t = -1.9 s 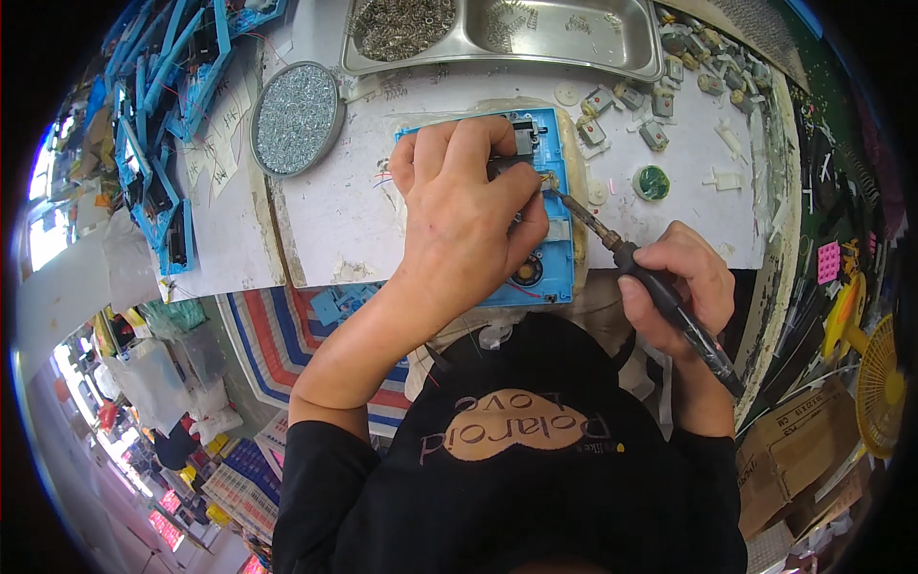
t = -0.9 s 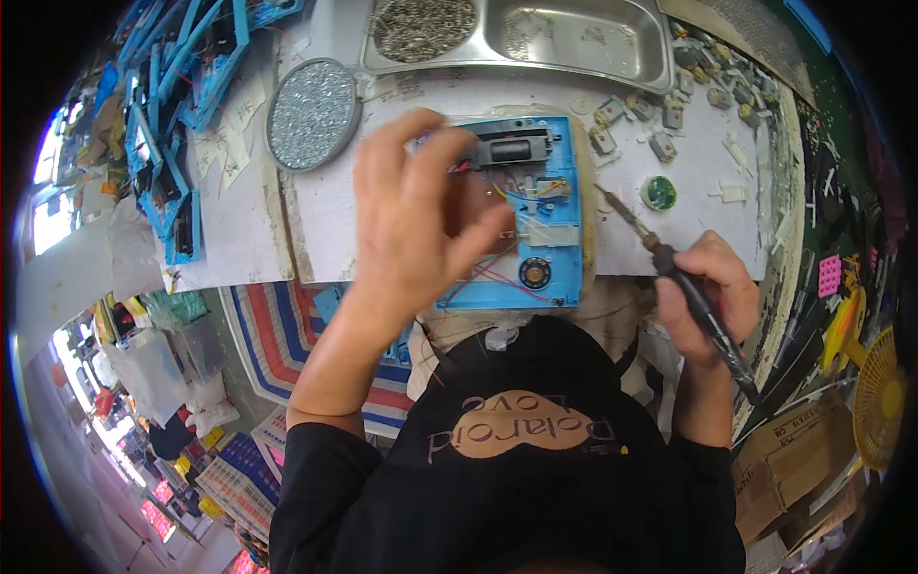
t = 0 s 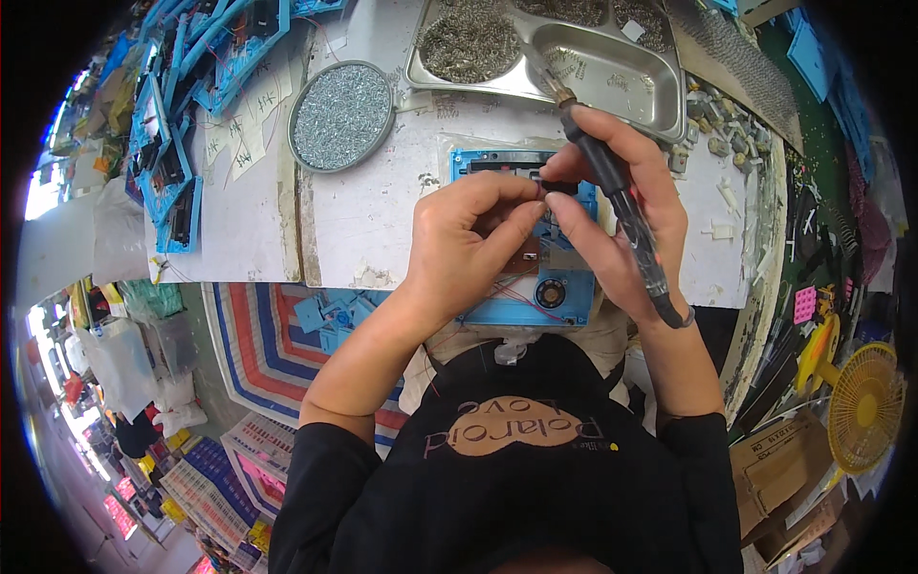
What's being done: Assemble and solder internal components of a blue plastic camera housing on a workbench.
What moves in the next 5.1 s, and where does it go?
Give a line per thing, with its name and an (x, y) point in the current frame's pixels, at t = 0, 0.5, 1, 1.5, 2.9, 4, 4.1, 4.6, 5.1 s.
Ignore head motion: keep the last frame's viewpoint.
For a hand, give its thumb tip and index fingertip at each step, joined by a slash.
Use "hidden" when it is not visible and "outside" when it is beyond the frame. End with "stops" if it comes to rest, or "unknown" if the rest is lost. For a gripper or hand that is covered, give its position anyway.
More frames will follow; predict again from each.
black soldering iron: (610, 179) (611, 176) (595, 167) (663, 210) (630, 286) (627, 275) (628, 275) (630, 282) (623, 277)
thin red wire: (541, 191) (540, 191) (536, 189) (535, 196) (523, 199) (520, 202) stops
left hand: (535, 211)/(534, 202) (525, 202)/(522, 198) (526, 205)/(530, 203) (524, 204)/(515, 201) stops
right hand: (559, 199)/(573, 117) (562, 196)/(577, 115) (548, 191)/(561, 109) (609, 225)/(643, 166) (606, 284)/(617, 259) (603, 273)/(608, 246) (603, 273)/(608, 246) (607, 280)/(614, 254) (599, 272)/(603, 246)

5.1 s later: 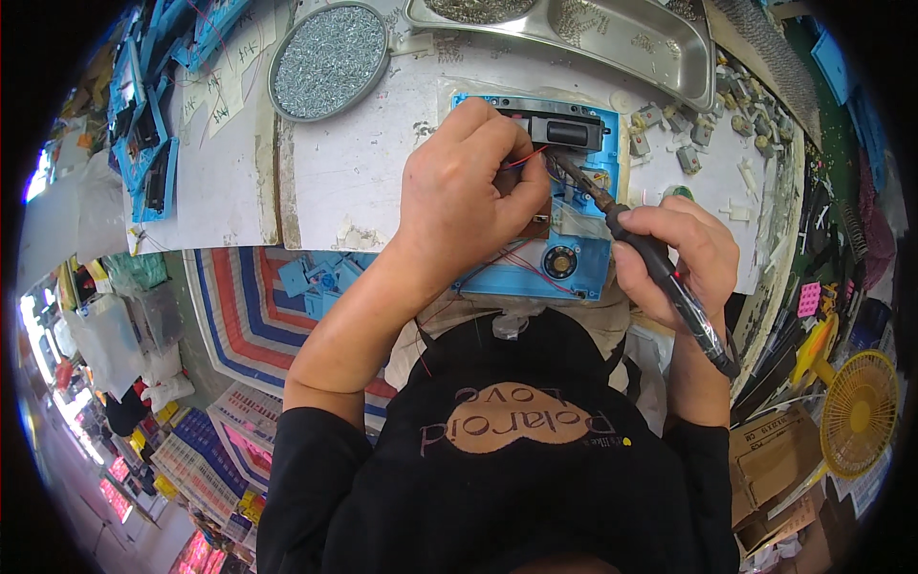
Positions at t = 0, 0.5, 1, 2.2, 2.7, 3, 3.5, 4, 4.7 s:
black soldering iron: (647, 251) (647, 253) (652, 256) (714, 275) (647, 193) (663, 215) (675, 308) (669, 303) (689, 310)
left hand: (533, 163)/(521, 159) (534, 164)/(521, 159) (533, 163)/(521, 159) (568, 244)/(588, 227) (565, 206)/(563, 197) (562, 214)/(569, 201) (540, 245)/(551, 234) stops
right hand: (618, 243)/(627, 214) (616, 245)/(627, 215) (621, 248)/(633, 218) (693, 285)/(723, 254) (606, 209)/(639, 147) (616, 233)/(656, 177) (657, 319)/(659, 290) (646, 311)/(648, 286) (673, 322)/(679, 292)

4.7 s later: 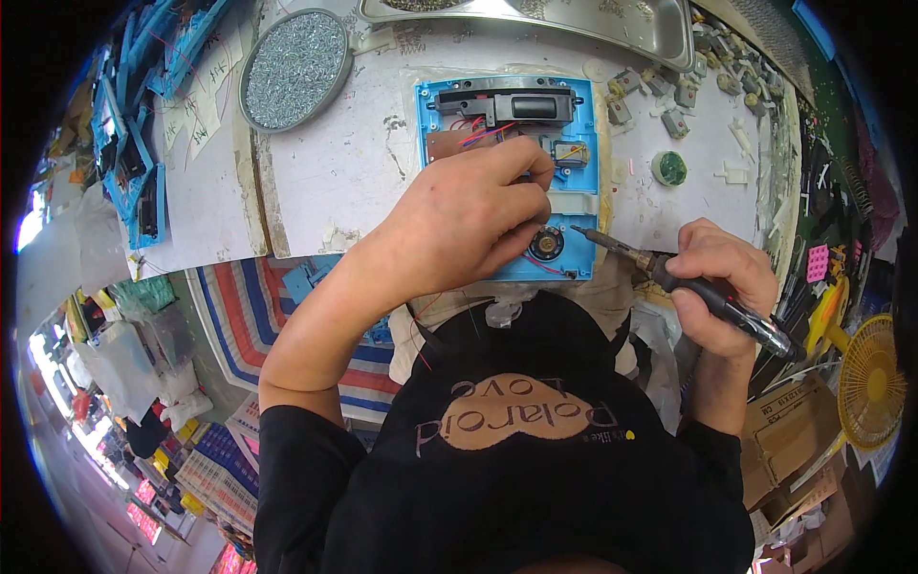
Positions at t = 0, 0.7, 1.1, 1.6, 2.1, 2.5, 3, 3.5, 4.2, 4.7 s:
black soldering iron: (688, 283) (671, 283) (668, 284) (742, 301) (874, 281) (860, 227) hidden hidden hidden hidden
left hand: (526, 228)/(532, 216) (531, 232)/(540, 221) (527, 233)/(539, 222) (523, 236)/(534, 224) (515, 231)/(527, 219) (510, 232)/(531, 213) (513, 231)/(536, 199) (532, 197)/(548, 156) (548, 194)/(564, 155) (549, 199)/(567, 159)
right hand: (672, 297)/(675, 264) (653, 296)/(654, 267) (648, 293)/(650, 266) (738, 316)/(748, 280) (878, 282)/(878, 279) (870, 274)/(860, 247) (596, 162)/(612, 154) (580, 153)/(607, 153) (598, 152)/(615, 153) (603, 153)/(610, 153)

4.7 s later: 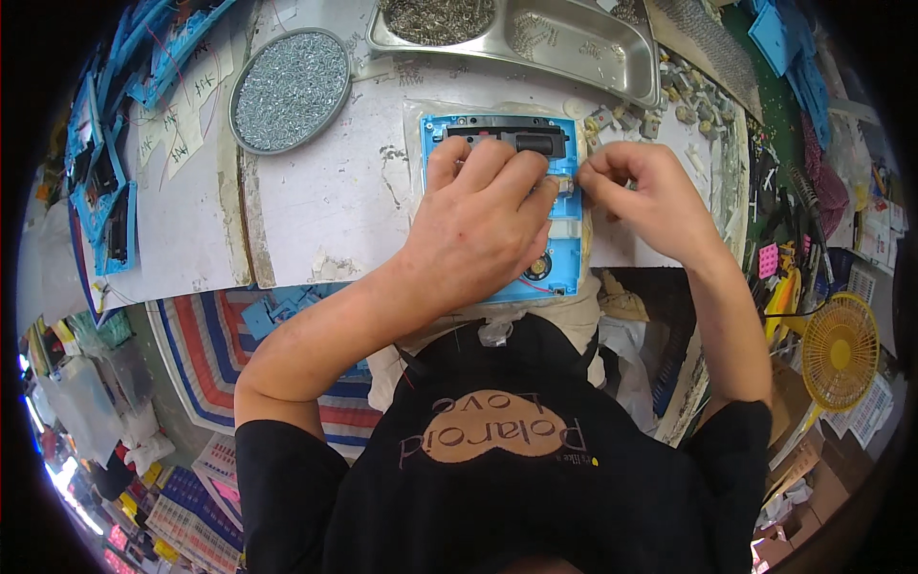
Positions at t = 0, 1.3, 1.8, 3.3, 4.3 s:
blue plastic back cover: hidden hidden hidden (790, 28) (528, 195)
left hand: (534, 225)/(552, 189) (536, 225)/(560, 182) (532, 229)/(564, 189) (524, 175)/(517, 157) (487, 215)/(461, 134)
right hand: (581, 182)/(586, 182) (584, 174)/(588, 172) (572, 182)/(575, 187) (799, 56)/(795, 59) (574, 243)/(593, 181)

